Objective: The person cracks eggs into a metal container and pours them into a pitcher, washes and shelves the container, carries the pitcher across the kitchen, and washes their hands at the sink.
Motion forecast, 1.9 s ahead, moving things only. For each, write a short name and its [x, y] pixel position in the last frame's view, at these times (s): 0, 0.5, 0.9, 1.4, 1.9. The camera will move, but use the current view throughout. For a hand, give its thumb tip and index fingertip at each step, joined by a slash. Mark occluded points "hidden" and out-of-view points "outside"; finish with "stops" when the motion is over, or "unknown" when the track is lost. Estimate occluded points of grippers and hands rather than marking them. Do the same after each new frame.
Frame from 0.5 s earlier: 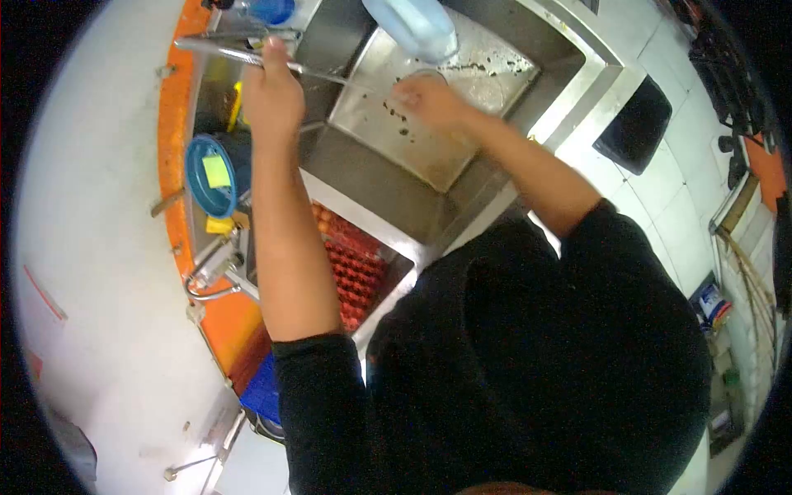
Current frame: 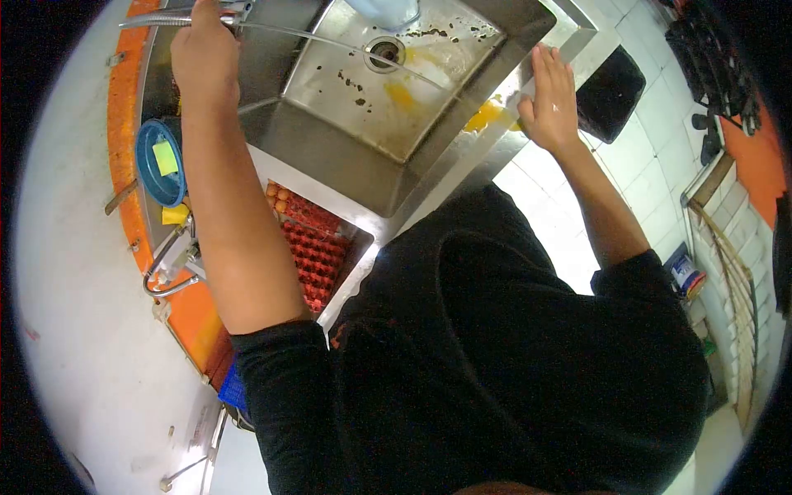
flexible chrome faucet spout: [177, 19] [171, 20] [175, 21] [181, 14] [182, 41]
left hand: [211, 8]/[222, 17] outside/[217, 8] outside/[208, 2] outside [214, 26]/[237, 40]
right hand: [521, 94]/[540, 50] [463, 140]/[521, 76] [460, 140]/[519, 78] [463, 128]/[520, 73] [461, 114]/[512, 62]

